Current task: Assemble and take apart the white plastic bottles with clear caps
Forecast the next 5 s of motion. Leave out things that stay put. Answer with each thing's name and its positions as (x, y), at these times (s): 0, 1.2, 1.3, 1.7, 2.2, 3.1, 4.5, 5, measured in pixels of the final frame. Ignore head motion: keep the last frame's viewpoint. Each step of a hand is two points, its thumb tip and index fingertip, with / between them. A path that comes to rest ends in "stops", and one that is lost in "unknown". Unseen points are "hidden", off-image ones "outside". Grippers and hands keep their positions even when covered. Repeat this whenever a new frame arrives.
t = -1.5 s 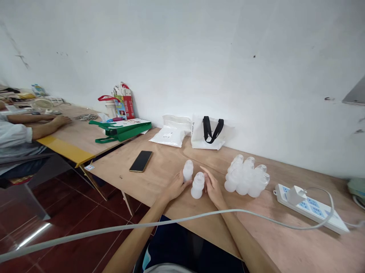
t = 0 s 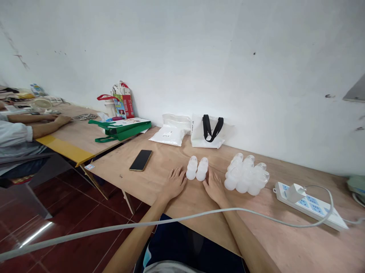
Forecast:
left hand: (186, 178)/(187, 171) (187, 179)/(188, 171) (187, 179)/(188, 172) (187, 178)/(189, 171) (187, 178)/(188, 171) (187, 179)/(188, 172) (188, 179)/(188, 170) (195, 182)/(194, 164)
right hand: (206, 180)/(208, 167) (206, 180)/(204, 171) (206, 180)/(204, 171) (206, 180)/(203, 171) (205, 180)/(204, 171) (205, 180)/(203, 172) (202, 180)/(201, 172) (202, 178)/(200, 173)

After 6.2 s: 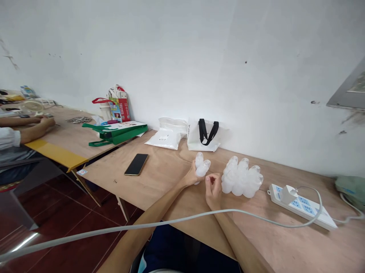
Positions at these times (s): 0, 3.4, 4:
white plastic bottle: (202, 169) (219, 175) (219, 175)
white plastic bottle: (199, 160) (223, 165) (223, 165)
left hand: (207, 178)/(200, 161) (208, 175)/(210, 167) (203, 172)/(206, 169)
right hand: (209, 178)/(207, 179) (197, 174)/(195, 167) (196, 176)/(196, 165)

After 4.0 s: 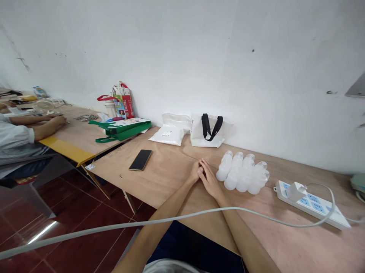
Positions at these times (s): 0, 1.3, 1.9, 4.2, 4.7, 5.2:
white plastic bottle: (222, 171) (223, 170) (203, 161) (206, 166) stops
left hand: (206, 167)/(209, 165) (206, 169)/(213, 162) (208, 158)/(205, 157) (197, 153)/(201, 155) (201, 155)/(203, 154) (197, 153)/(197, 155)
right hand: (199, 172)/(199, 161) (203, 173)/(203, 163) (207, 169)/(210, 159) (202, 171)/(205, 170) (202, 171)/(204, 167) (202, 170)/(204, 166)

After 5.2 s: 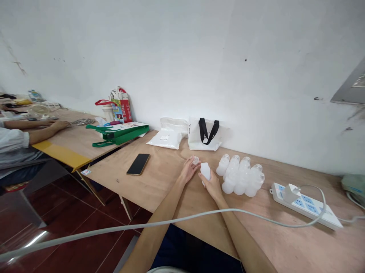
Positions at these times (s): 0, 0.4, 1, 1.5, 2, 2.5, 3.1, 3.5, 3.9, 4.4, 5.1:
clear dome cap: (195, 161) (194, 162) (190, 161) (192, 159) (197, 163) (196, 166) (197, 168) (195, 169) stops
white screw collar ring: (196, 160) (195, 160) (190, 159) (192, 162) (200, 165) (200, 168) (201, 171) (199, 172) hidden hidden hidden
left hand: (195, 157)/(194, 159) (194, 156)/(194, 158) (186, 153)/(191, 159) (190, 154)/(192, 156) (199, 163)/(201, 164) (201, 167)/(199, 169) (202, 168)/(200, 171) (205, 171)/(201, 173) (204, 170)/(197, 174) stops
right hand: (200, 173)/(202, 170) (202, 173)/(207, 167) (206, 173)/(208, 164) (199, 181)/(194, 181) (200, 174)/(202, 172) (200, 173)/(200, 177) (200, 173)/(201, 178) (198, 175)/(200, 181) stops

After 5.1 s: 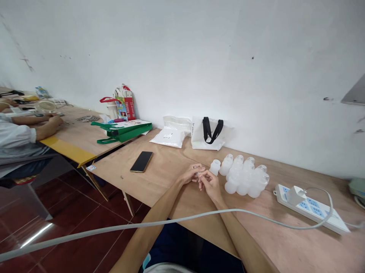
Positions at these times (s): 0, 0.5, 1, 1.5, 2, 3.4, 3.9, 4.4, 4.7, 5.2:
clear dome cap: (198, 170) (196, 166) (185, 158) (178, 159) stops
clear silicone nipple: hidden hidden (204, 167) (203, 168) (202, 170) (200, 173) (194, 170) stops
left hand: (206, 169)/(200, 173) (204, 164)/(197, 168) (193, 157)/(189, 160) (183, 157)/(179, 155) (199, 166)/(203, 168) (201, 175)/(199, 176) (197, 172)/(193, 172) (197, 168)/(197, 166) (194, 170)/(195, 169) (193, 169)/(199, 166)
right hand: (199, 174)/(201, 180) (201, 173)/(203, 179) (208, 171)/(208, 174) (207, 171)/(207, 174) (205, 172)/(205, 175) (203, 172)/(204, 177) (202, 174)/(204, 181) (204, 176)/(204, 179) (203, 178)/(202, 174) (206, 176)/(199, 170)

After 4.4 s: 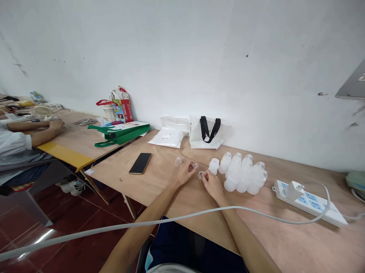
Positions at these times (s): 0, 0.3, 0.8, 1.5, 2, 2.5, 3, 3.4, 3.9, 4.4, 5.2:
white plastic bottle: (214, 166) (214, 166) (214, 166) (211, 166) (204, 160) (191, 150) (188, 151) stops
white plastic bottle: (225, 163) (225, 163) (225, 163) (225, 163) (225, 163) (225, 163) (225, 163) (226, 163) (214, 158) (207, 166) (205, 175)
left hand: (196, 167)/(196, 166) (193, 170)/(194, 169) (193, 169)/(197, 166) (199, 171)/(200, 165) (204, 164)/(207, 157) (194, 152)/(193, 150) (198, 149)/(197, 141) (225, 164)/(230, 153) (215, 156)/(210, 146) (209, 165)/(203, 161) (207, 168)/(206, 173)
right hand: (203, 175)/(203, 178) (203, 177)/(201, 173) (205, 175)/(198, 169) (210, 174)/(218, 161) (206, 177)/(206, 163) (200, 178)/(197, 170) (202, 177)/(201, 169) (202, 179)/(201, 171) (202, 178)/(200, 170) (208, 171)/(213, 163) (203, 177)/(206, 171)

